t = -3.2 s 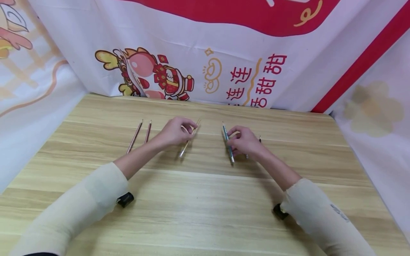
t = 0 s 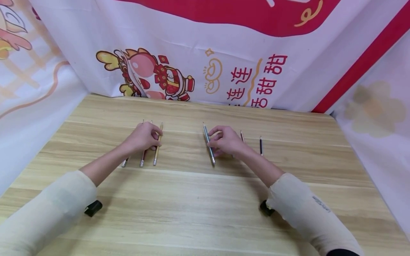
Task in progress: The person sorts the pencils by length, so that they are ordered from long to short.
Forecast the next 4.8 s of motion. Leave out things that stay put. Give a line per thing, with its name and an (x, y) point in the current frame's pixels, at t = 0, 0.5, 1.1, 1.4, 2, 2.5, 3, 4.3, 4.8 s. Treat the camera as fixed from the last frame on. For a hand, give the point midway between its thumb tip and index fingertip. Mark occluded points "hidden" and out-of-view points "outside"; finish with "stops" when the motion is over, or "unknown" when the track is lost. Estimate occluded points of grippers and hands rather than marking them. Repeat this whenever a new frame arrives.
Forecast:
longer teal pencil: (209, 144) (203, 143) (193, 143) (189, 144) (179, 145) (175, 143) (173, 142) stops
right hand: (205, 140) (199, 141) (189, 140) (185, 141) (175, 142) (170, 141) (168, 139) stops

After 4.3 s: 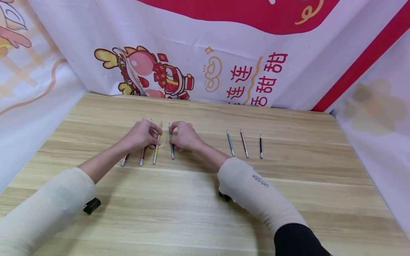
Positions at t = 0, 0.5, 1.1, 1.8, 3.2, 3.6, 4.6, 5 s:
left hand: (159, 138) (159, 139) (159, 139) (160, 139) (187, 134) (195, 135) (220, 137) (231, 138)
right hand: (168, 137) (165, 138) (164, 139) (165, 142) (198, 139) (206, 138) (231, 135) (241, 136)

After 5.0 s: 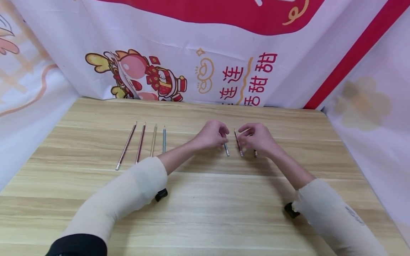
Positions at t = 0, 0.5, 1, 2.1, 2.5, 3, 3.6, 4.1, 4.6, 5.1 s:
short red pencil: (238, 143) (238, 143) (238, 143) (236, 139) (234, 139) (232, 138) (220, 137) (212, 137) (208, 137) (198, 137)
left hand: (225, 138) (233, 137) (234, 138) (236, 136) (236, 136) (235, 132) (225, 131) (219, 132) (214, 131) (204, 131)
right hand: (235, 135) (241, 132) (242, 131) (243, 132) (242, 132) (239, 132) (234, 132) (230, 134) (223, 136) (220, 138)

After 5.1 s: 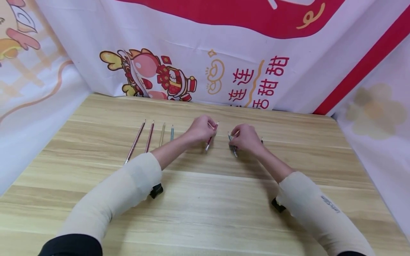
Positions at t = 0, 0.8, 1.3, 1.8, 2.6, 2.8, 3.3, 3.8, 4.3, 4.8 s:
short red pencil: (211, 137) (203, 137) (197, 137) (190, 138) (184, 142) (184, 143) stops
short teal pencil: (232, 144) (233, 144) (228, 145) (224, 145) (218, 145) (216, 143) (214, 142) (213, 143) (209, 143) (204, 144)
left hand: (212, 131) (202, 131) (197, 131) (191, 133) (185, 137) (184, 138) stops
right hand: (227, 139) (227, 140) (224, 140) (219, 140) (213, 139) (212, 139) (210, 137) (209, 137) (205, 138) (200, 139)

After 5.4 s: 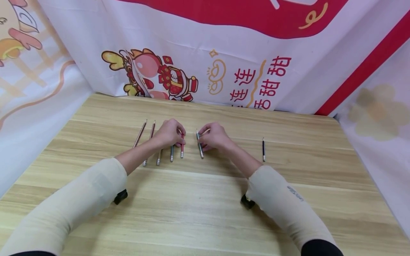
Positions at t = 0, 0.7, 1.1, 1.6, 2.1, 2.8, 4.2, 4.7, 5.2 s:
left hand: (183, 139) (183, 139) (183, 139) (183, 139) (183, 139) (183, 139) (187, 136) (192, 139) (193, 140)
right hand: (195, 139) (191, 138) (189, 138) (189, 139) (189, 138) (187, 139) (225, 138) (237, 137) (249, 136)

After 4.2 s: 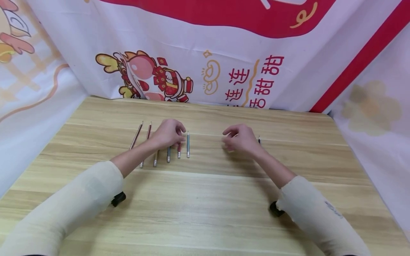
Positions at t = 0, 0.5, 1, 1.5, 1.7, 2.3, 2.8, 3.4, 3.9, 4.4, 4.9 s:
short dark navy pencil: (259, 141) (259, 141) (259, 141) (259, 141) (259, 141) (257, 146) (256, 146) (250, 145) (246, 144) (241, 144) (237, 146)
right hand: (220, 138) (233, 136) (245, 135) (254, 137) (255, 138) (254, 141) (253, 141) (248, 141) (243, 140) (238, 139) (233, 138)

